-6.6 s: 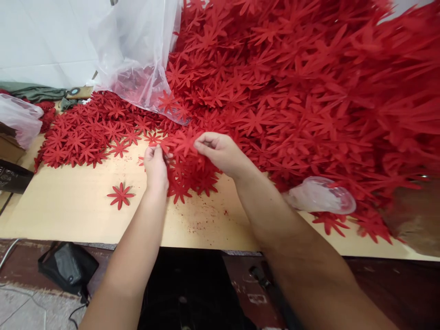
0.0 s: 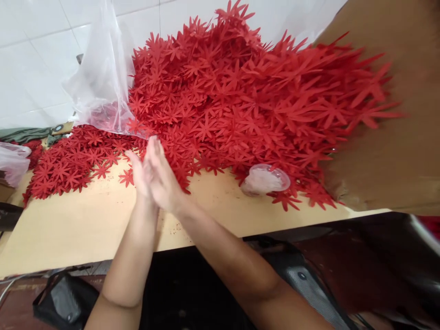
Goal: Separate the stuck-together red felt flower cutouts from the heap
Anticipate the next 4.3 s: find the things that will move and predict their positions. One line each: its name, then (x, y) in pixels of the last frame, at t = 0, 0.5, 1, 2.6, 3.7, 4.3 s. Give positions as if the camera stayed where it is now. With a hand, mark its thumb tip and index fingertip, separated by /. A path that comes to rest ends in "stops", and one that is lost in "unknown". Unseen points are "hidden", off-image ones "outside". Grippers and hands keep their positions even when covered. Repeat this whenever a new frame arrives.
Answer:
right hand: (143, 161)/(146, 135) (129, 184)/(127, 155) (143, 166)/(137, 138) (258, 176)/(267, 178) (169, 161)/(180, 172) (167, 166)/(168, 167)

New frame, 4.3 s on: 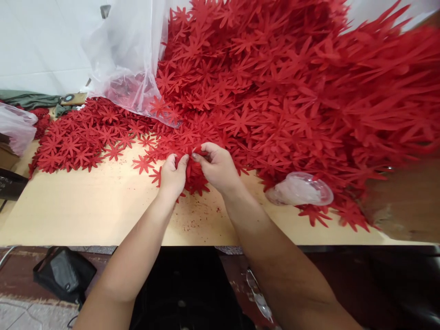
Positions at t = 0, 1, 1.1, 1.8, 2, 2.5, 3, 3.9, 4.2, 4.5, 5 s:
left hand: (186, 155)/(186, 160) (193, 160)/(189, 154) (193, 159)/(190, 155) (196, 160)/(194, 156) (199, 160)/(196, 160) (196, 157)/(193, 153) (189, 155)/(186, 155) (191, 153)/(190, 157) (193, 155)/(193, 157) (193, 155)/(191, 155) (194, 156)/(189, 162)
right hand: (190, 155)/(192, 156) (197, 144)/(203, 142) (200, 139)/(207, 141) (184, 152)/(191, 154) (197, 134)/(203, 147) (194, 142)/(202, 144) (206, 130)/(212, 121) (205, 128)/(198, 141) (188, 149)/(191, 152) (190, 146)/(195, 148) (187, 146)/(191, 148)

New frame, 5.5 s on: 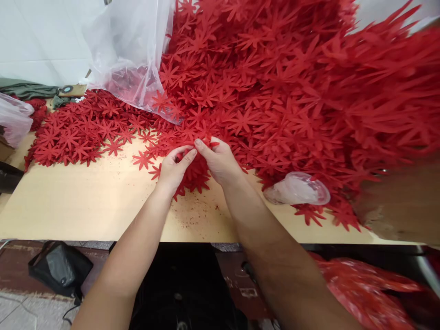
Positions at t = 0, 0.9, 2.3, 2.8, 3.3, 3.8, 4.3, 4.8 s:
left hand: (196, 150)/(192, 149) (187, 154)/(186, 153) (182, 143)/(183, 155) (185, 150)/(183, 151) (185, 151)/(186, 150) (192, 147)/(187, 162) (193, 151)/(191, 148) (193, 151)/(192, 152)
right hand: (195, 141)/(198, 147) (190, 145)/(191, 144) (181, 147)/(187, 150) (203, 131)/(205, 135) (182, 149)/(187, 146) (190, 135)/(198, 149) (192, 141)/(200, 144) (193, 139)/(202, 154)

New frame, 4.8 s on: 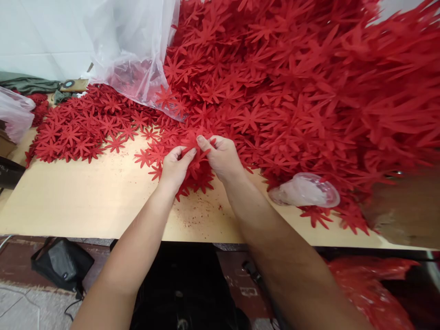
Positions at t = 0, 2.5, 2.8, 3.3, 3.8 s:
stack of red felt flower cutouts: (193, 143) hidden hidden (184, 133) (190, 140)
red felt flower cutout: hidden (133, 161) (116, 178) stops
red felt flower cutout: hidden (137, 164) (136, 177) stops
left hand: (196, 149)/(196, 150) (143, 136)/(179, 132) (136, 136)/(180, 137) (143, 138)/(183, 132) (188, 148)/(185, 141)
right hand: (197, 136)/(206, 152) (158, 156)/(161, 132) (166, 153)/(166, 129) (184, 143)/(179, 126) (186, 143)/(191, 134)

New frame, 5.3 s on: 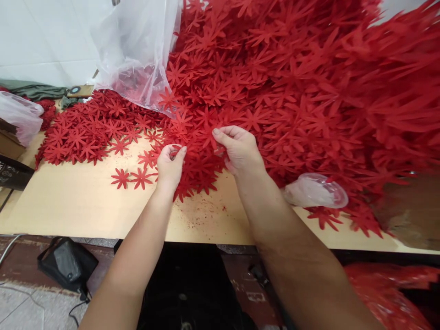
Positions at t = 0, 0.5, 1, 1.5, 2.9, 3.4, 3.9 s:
stack of red felt flower cutouts: (184, 147) (188, 148) (184, 151) (207, 146) hidden hidden hidden
small pile of red felt flowers: (195, 176) (195, 176) (195, 176) (195, 176) (186, 155) (182, 152) (184, 149)
left hand: (185, 147)/(181, 151) (188, 148)/(189, 152) (176, 147)/(177, 149) (199, 150)/(198, 155) (184, 152)/(187, 151) (179, 145)/(178, 143) (187, 153)/(189, 147)
right hand: (209, 129)/(217, 135) (185, 151)/(186, 148) (184, 160)/(192, 153) (211, 149)/(214, 149) (186, 161)/(183, 148) (183, 160)/(181, 138) (184, 152)/(178, 144)

